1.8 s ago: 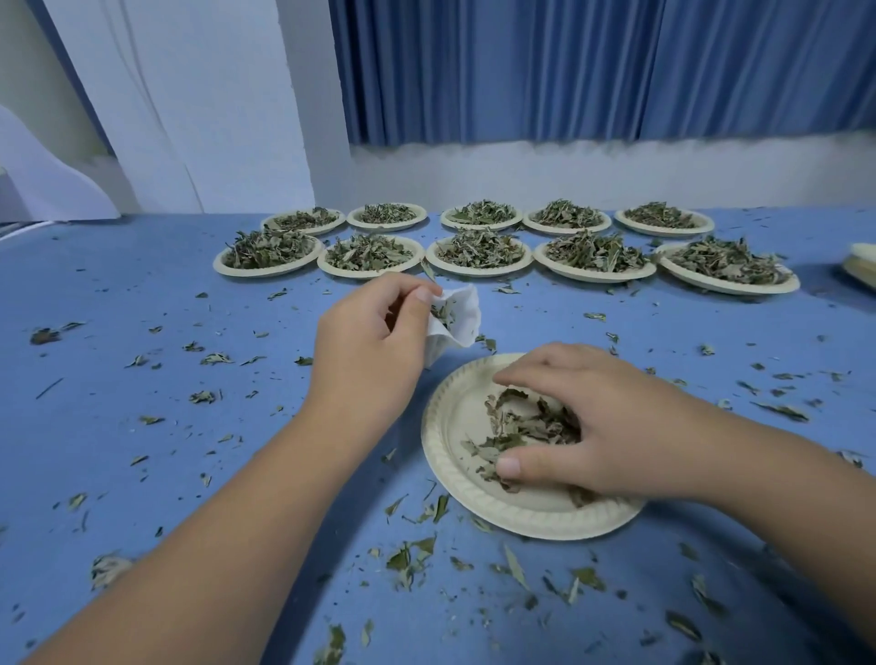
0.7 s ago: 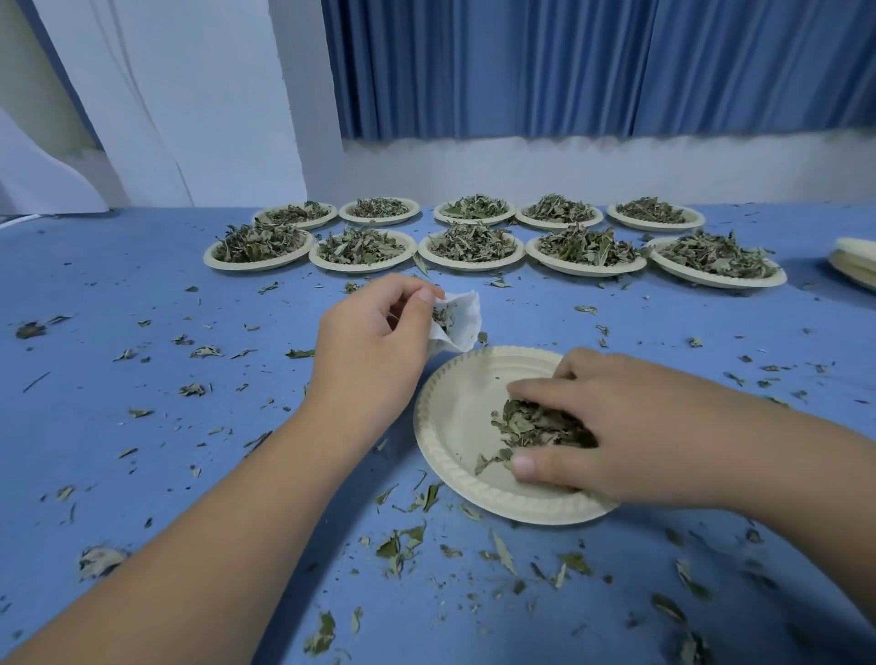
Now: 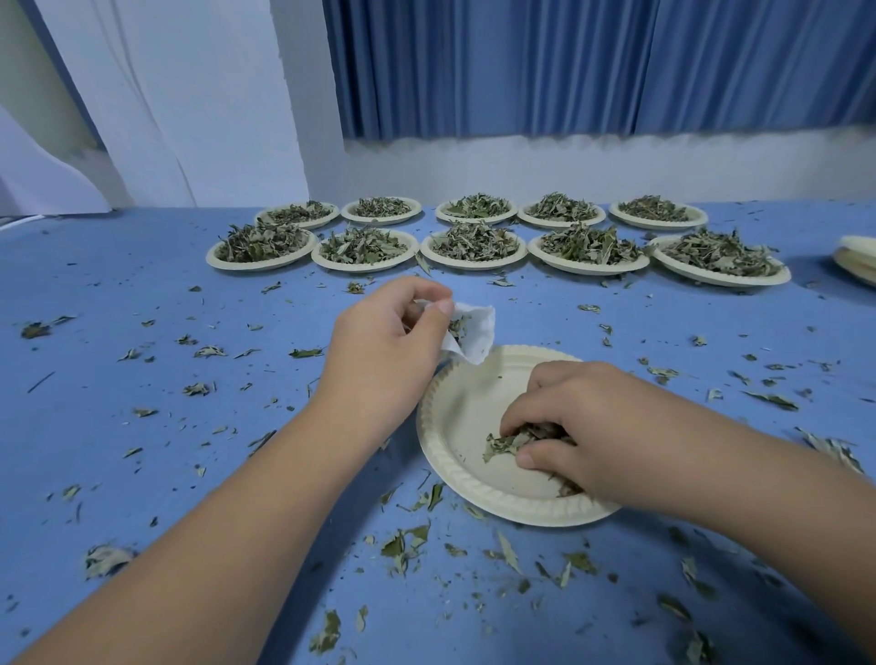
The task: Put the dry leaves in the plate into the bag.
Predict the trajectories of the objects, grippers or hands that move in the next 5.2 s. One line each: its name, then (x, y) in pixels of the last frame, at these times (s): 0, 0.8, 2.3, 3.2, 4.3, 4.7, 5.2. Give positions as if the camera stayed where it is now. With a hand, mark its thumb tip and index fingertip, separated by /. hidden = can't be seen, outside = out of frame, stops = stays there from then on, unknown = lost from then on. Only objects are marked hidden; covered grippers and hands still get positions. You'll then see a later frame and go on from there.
white drawstring filter bag: (464, 332) (447, 322) (445, 324) (455, 326) (460, 315) (459, 306) (470, 292)
bunch of dry leaves: (528, 441) (519, 444) (513, 327) (497, 333) (491, 319) (487, 318) (479, 294)
left hand: (443, 296)/(457, 294) (446, 336)/(437, 375) (496, 357)/(456, 385) (493, 350)/(459, 380) (486, 330)/(450, 371) (482, 327)/(450, 368) (473, 307)/(450, 348)
right hand: (501, 453)/(481, 427) (496, 436)/(514, 440) (488, 324)/(504, 348) (486, 331)/(481, 328) (487, 322)/(483, 315) (485, 318)/(482, 308) (460, 317)/(488, 292)

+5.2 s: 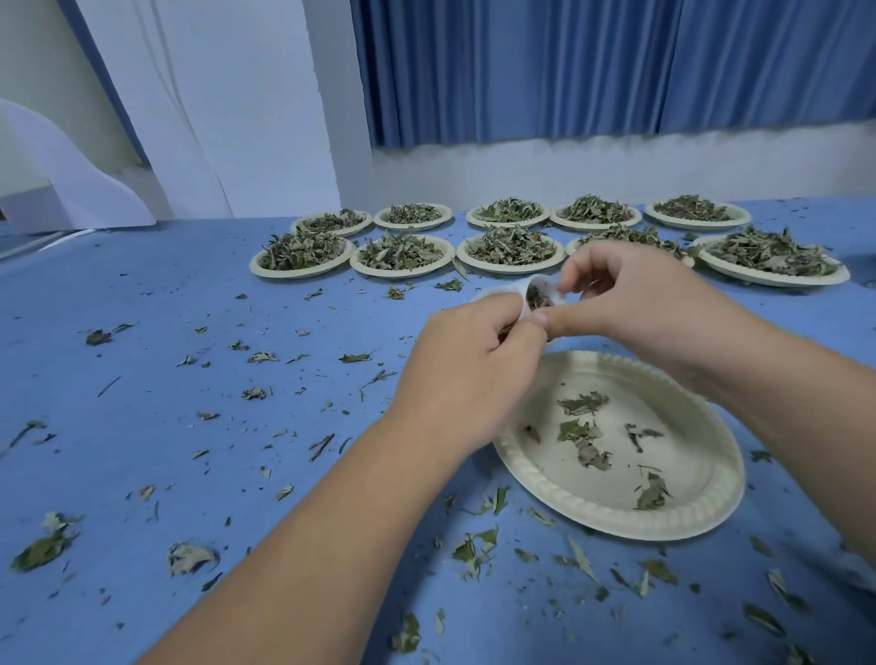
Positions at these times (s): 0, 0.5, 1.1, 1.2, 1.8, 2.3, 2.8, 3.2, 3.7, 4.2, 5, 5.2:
white drawstring filter bag: (531, 296) (521, 284) (508, 308) (512, 310) (500, 300) (520, 303) (511, 316) (505, 318) (508, 322) stops
bunch of dry leaves: (538, 298) (526, 312) (511, 331) (511, 339) hidden hidden (501, 319) (498, 317) (499, 320) (505, 323) stops
left hand: (535, 311)/(510, 352) (524, 319)/(492, 353) (478, 265)/(465, 327) (488, 268)/(471, 331) (478, 268)/(480, 319) (503, 278)/(503, 337) (477, 266)/(468, 329) (466, 270)/(456, 333) (472, 273)/(461, 328) (476, 277)/(460, 337) stops
right hand: (520, 321)/(546, 295) (521, 336)/(530, 333) (479, 321)/(482, 309) (483, 330)/(488, 317) (482, 333)/(477, 316) (503, 331)/(520, 320) (577, 366)/(572, 357) (560, 477)/(535, 434) (592, 469)/(566, 474) (630, 442)/(597, 447) (597, 505)/(540, 475) (592, 502)/(547, 492)

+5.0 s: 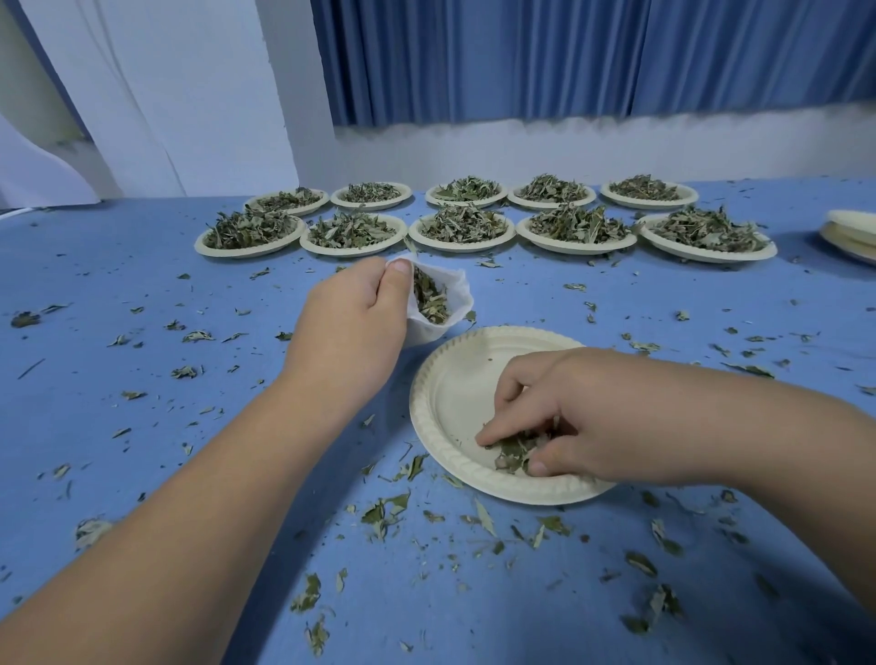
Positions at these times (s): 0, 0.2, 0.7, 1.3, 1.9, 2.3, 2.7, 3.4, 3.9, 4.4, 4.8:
white drawstring filter bag: (434, 300) (433, 301) (434, 301) (455, 314) (439, 287) stops
bunch of dry leaves: (428, 296) (427, 297) (429, 297) (446, 318) (446, 278) (443, 281) stops
left hand: (397, 253)/(385, 313) (395, 253)/(381, 313) (398, 253)/(384, 313) (431, 263)/(399, 318) (420, 242)/(428, 298) (426, 243)/(423, 312) (407, 238)/(381, 309) (403, 244)/(377, 308) (411, 247)/(382, 312) (404, 245)/(388, 312) (408, 235)/(397, 301)
right hand: (508, 468)/(457, 442) (502, 465)/(462, 458) (500, 451)/(479, 470) (522, 284)/(513, 280) (422, 292)/(431, 256) (443, 283)/(436, 291) (500, 320)/(475, 328) (493, 465)/(467, 467) (470, 460)/(470, 481) (496, 451)/(497, 467) (479, 279)/(485, 291)

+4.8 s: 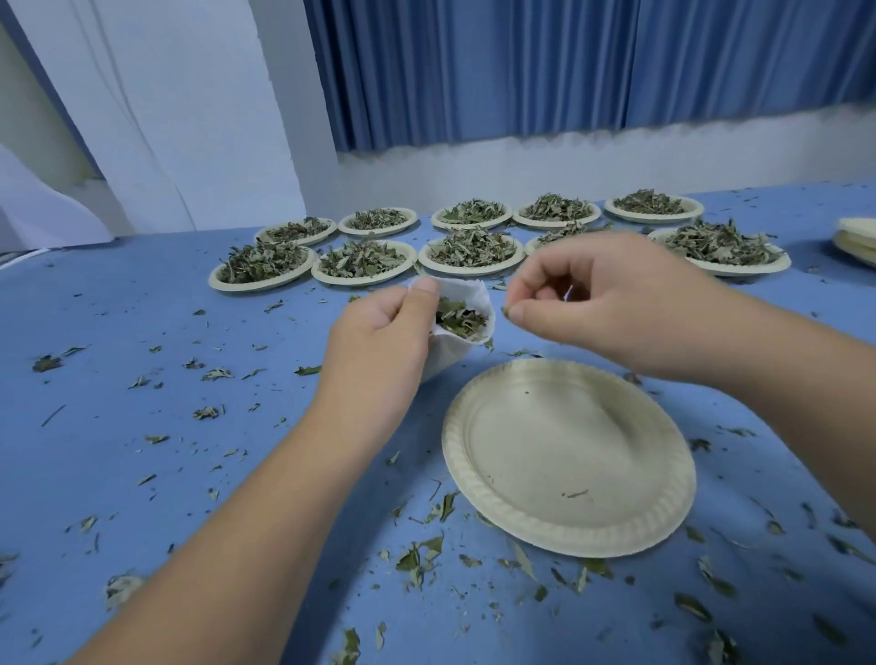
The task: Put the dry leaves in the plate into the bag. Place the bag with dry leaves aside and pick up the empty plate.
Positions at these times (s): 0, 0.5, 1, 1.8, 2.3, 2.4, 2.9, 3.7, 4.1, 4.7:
white drawstring filter bag: (458, 324) (449, 315) (452, 300) (459, 299) (457, 312) (465, 324) (462, 323) (402, 249) (679, 219) outside
left hand: (427, 270)/(417, 334) (418, 264)/(432, 327) (424, 272)/(437, 332) (431, 264)/(440, 323) (423, 268)/(446, 323) (432, 275)/(446, 338) (442, 277)/(424, 344) (360, 218)/(397, 265) (609, 214)/(632, 266) outside
right hand: (502, 314)/(510, 327) (424, 300)/(453, 269) (436, 327)/(428, 317) (427, 322)/(447, 319) (425, 312)/(437, 320) (434, 320)/(439, 334) (434, 334)/(429, 333) (410, 293)/(373, 241) (599, 345)/(590, 290) outside

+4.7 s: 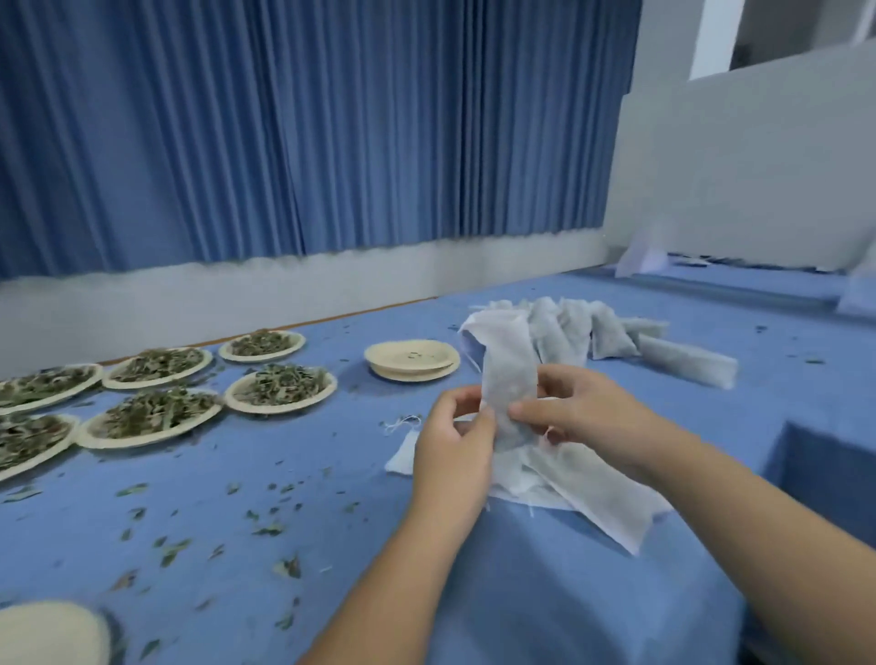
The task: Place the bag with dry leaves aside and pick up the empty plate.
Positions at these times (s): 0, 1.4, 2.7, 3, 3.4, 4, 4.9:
beige paper plate: (34, 649) (34, 649) (368, 339) (411, 350) stops
white drawstring filter bag: hidden hidden (437, 428) (435, 426) (431, 427) (369, 441) (39, 513)
left hand: (488, 405)/(493, 392) (269, 447)/(285, 453) (328, 376)/(335, 374) (388, 365)/(381, 368) (387, 367)/(386, 367) (335, 428)/(344, 411) outside
right hand: (507, 413)/(498, 398) (378, 441)/(373, 445) (446, 423)/(454, 443) (448, 420)/(454, 441) (443, 418)/(456, 439) (363, 443)/(344, 451) (308, 401)/(314, 402)

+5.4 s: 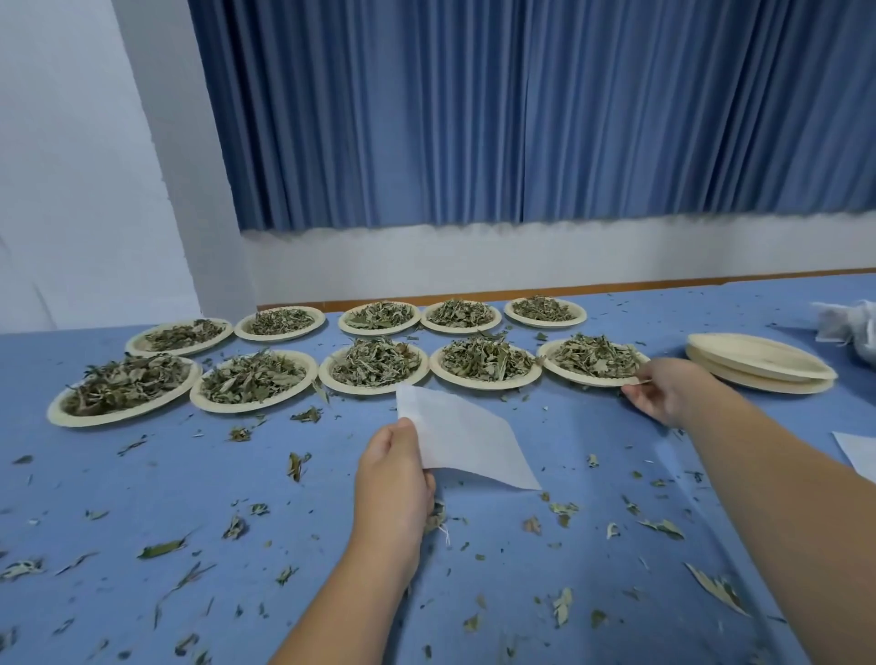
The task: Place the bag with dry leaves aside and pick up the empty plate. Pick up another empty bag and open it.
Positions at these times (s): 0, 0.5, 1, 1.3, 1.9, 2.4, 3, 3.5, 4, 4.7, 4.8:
white drawstring filter bag: (463, 437) (467, 440) (327, 355) (322, 408) (339, 426) (383, 456) (399, 463) (380, 457) (366, 460) (368, 463) (374, 478)
paper plate heaped with dry leaves: (595, 361) (622, 368) (538, 453) (499, 556) (501, 574) (501, 574) (501, 574) (501, 574) (498, 611) (501, 636) (501, 636)
left hand: (405, 421)/(418, 452) (419, 427)/(423, 451) (302, 355)/(307, 365) (289, 409)/(295, 404) (328, 432)/(327, 465) (391, 472)/(361, 510) (373, 473)/(367, 490) (340, 459)/(359, 459) (327, 461)/(341, 465) (329, 463)/(340, 461) (333, 467)/(345, 462)
right hand: (635, 378)/(630, 379) (667, 394)/(660, 386) (627, 465)/(625, 466) (588, 535)/(587, 539) (527, 466)/(537, 497) (403, 440)/(401, 439) (428, 462)/(409, 432) (433, 419)/(450, 429) (452, 472)/(476, 493) (406, 630)/(412, 561) (409, 617)/(410, 573)

